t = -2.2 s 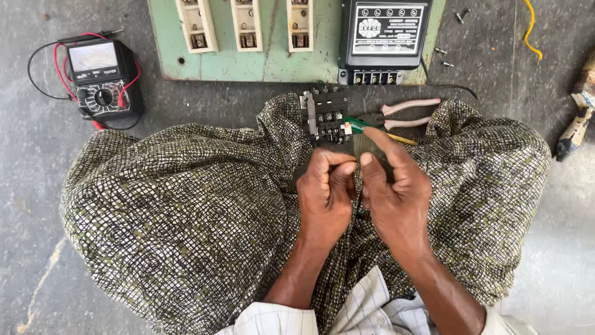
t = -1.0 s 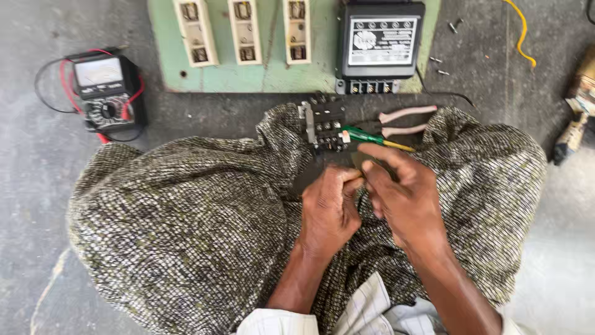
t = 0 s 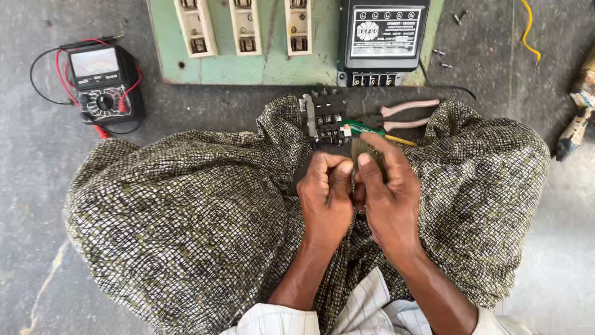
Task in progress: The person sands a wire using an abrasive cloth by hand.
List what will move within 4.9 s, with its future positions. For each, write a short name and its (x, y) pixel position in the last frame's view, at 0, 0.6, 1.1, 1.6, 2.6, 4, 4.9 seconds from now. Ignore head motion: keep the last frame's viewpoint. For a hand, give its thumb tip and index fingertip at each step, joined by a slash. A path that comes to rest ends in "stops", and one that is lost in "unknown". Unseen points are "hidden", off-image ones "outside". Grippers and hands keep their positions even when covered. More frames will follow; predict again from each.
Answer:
grey-green abrasive cloth: (363, 151) (362, 164) (355, 168) (367, 178) (392, 116) (365, 151) (361, 152)
thin black wire: (355, 166) (352, 166) (345, 167) (344, 164) (424, 136) (357, 167) (354, 165)
left hand: (349, 169)/(348, 174) (341, 161)/(342, 168) (335, 161)/(338, 172) (328, 157)/(333, 164) (361, 171)/(365, 173) (348, 174)/(347, 169) (350, 182)/(353, 171)
right hand: (363, 161)/(363, 140) (362, 171)/(367, 151) (356, 171)/(360, 151) (374, 197)/(380, 167) (392, 140)/(387, 130) (365, 167)/(365, 142) (366, 166)/(364, 142)

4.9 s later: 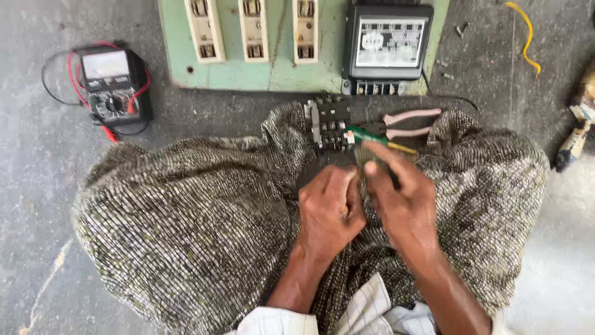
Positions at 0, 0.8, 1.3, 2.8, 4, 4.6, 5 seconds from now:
grey-green abrasive cloth: (365, 157) (364, 166) (361, 157) (395, 168) (391, 167) (425, 138) (379, 161)
thin black wire: (359, 169) (357, 172) (355, 168) (377, 145) (338, 178) (320, 193) (333, 208)
left hand: (355, 186)/(358, 176) (356, 179)/(356, 172) (347, 174)/(348, 171) (351, 169)/(356, 173) (375, 180)/(373, 151) (349, 156)/(357, 164) (354, 161)/(356, 167)
right hand: (371, 171)/(369, 147) (369, 168)/(367, 147) (366, 170)/(367, 147) (400, 177)/(390, 163) (389, 177)/(391, 158) (417, 145)/(421, 142) (382, 165)/(372, 168)

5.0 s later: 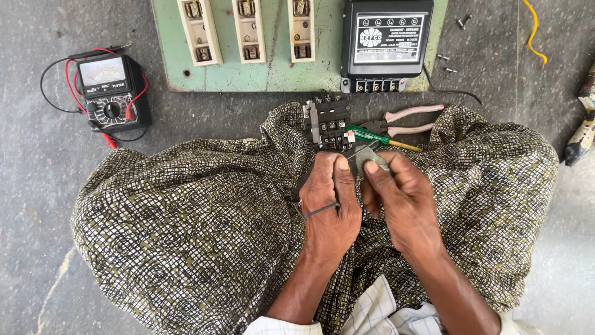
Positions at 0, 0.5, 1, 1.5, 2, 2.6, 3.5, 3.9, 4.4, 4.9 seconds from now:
grey-green abrasive cloth: (369, 159) (375, 159) (378, 172) (376, 163) (360, 160) (353, 152) (348, 162) (354, 180) (350, 179) (350, 175)
thin black wire: (322, 208) (334, 227) (340, 206) (346, 187) (360, 217) (382, 158) (366, 164) (367, 175) (378, 175) (384, 176)
left hand: (342, 161)/(344, 166) (352, 176)/(353, 175) (325, 198)/(330, 181) (335, 164)/(340, 167) (333, 165)/(341, 163) (338, 178)/(339, 164) (328, 193)/(330, 173) (334, 195)/(334, 177) (333, 197)/(334, 179) (337, 203)/(336, 182)
right hand: (372, 164)/(363, 167) (370, 160)/(360, 162) (382, 176)/(376, 169) (379, 179)/(368, 164) (360, 173)/(368, 145) (352, 171)/(352, 162) (354, 173)/(349, 157) (363, 182)/(357, 162) (360, 182)/(354, 168) (363, 179)/(357, 172)

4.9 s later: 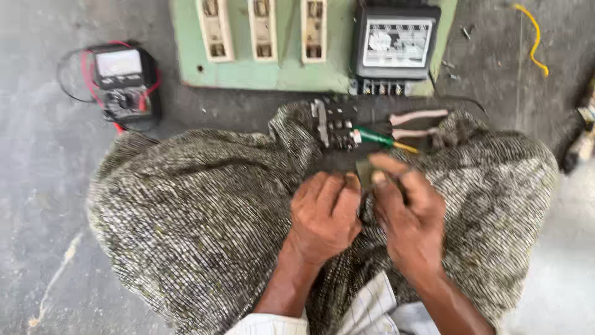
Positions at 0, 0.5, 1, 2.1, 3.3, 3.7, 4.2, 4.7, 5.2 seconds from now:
grey-green abrasive cloth: (366, 172) (365, 165) (370, 163) (373, 169) (373, 172) (369, 167) (370, 170) (394, 189) (428, 226)
thin black wire: (402, 173) (396, 168) (397, 167) (404, 166) (378, 156) (383, 164) (390, 178) (406, 181) (419, 194)
left hand: (353, 199)/(354, 178) (352, 202)/(355, 180) (354, 208)/(358, 181) (350, 203)/(358, 184) (355, 178)/(351, 181) (356, 185)/(354, 186) (356, 207)/(361, 189) (354, 206)/(359, 186) (373, 197)/(369, 202)
right hand: (380, 176)/(374, 170) (382, 178)/(374, 167) (386, 179)/(382, 163) (384, 176)/(379, 163) (380, 179)/(379, 162) (379, 176)/(378, 161) (384, 174)/(377, 161) (405, 199)/(400, 183) (452, 235)/(442, 217)

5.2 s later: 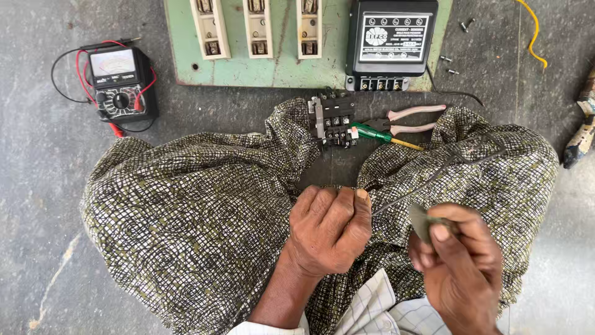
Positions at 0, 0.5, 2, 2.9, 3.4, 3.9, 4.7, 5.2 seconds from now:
grey-green abrasive cloth: (423, 222) (383, 184) (369, 174) (375, 182) (424, 126) (414, 130) (381, 156) (373, 144)
thin black wire: (414, 191) (415, 188) (377, 160) (344, 148) (379, 125) (377, 137) (374, 161) (363, 158)
left hand: (367, 194)/(363, 200) (367, 198)/(360, 202) (350, 183)/(348, 185) (332, 169)/(334, 175) (371, 135)/(372, 140) (326, 144)/(321, 134) (366, 160)/(370, 154) (366, 167)/(365, 166)
right hand: (448, 232)/(437, 214) (401, 202)/(398, 176) (380, 188)/(379, 163) (380, 192)/(377, 179) (434, 130)/(430, 113) (426, 136)/(420, 123) (386, 171)/(382, 161) (373, 158)/(369, 151)

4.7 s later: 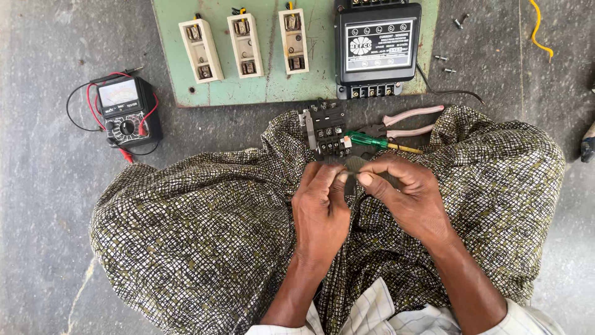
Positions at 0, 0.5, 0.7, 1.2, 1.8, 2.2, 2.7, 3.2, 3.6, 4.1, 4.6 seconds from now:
grey-green abrasive cloth: (358, 167) (348, 157) (353, 138) (348, 160) (343, 166) (340, 161) (343, 171) (346, 178) (344, 158) (345, 164) (346, 169)
thin black wire: (351, 173) (340, 171) (339, 162) (333, 163) (333, 167) (332, 169) (333, 171) (337, 178) (334, 170) (338, 179) (341, 186)
left hand: (341, 173)/(345, 167) (343, 179)/(343, 178) (336, 175)/(339, 155) (329, 167)/(333, 162) (328, 169)/(337, 175) (327, 173)/(336, 181) (328, 173)/(335, 182) (332, 178)/(338, 187) (331, 180)/(338, 189) (333, 183)/(336, 185) (330, 187)/(330, 184)
right hand: (364, 182)/(360, 172) (348, 171)/(345, 163) (358, 151)/(351, 143) (348, 168)/(353, 148) (338, 169)/(338, 147) (337, 166)/(339, 145) (341, 168)/(342, 147) (346, 173)/(348, 154) (346, 173)/(348, 152) (346, 174)/(345, 155) (346, 173)/(344, 154)

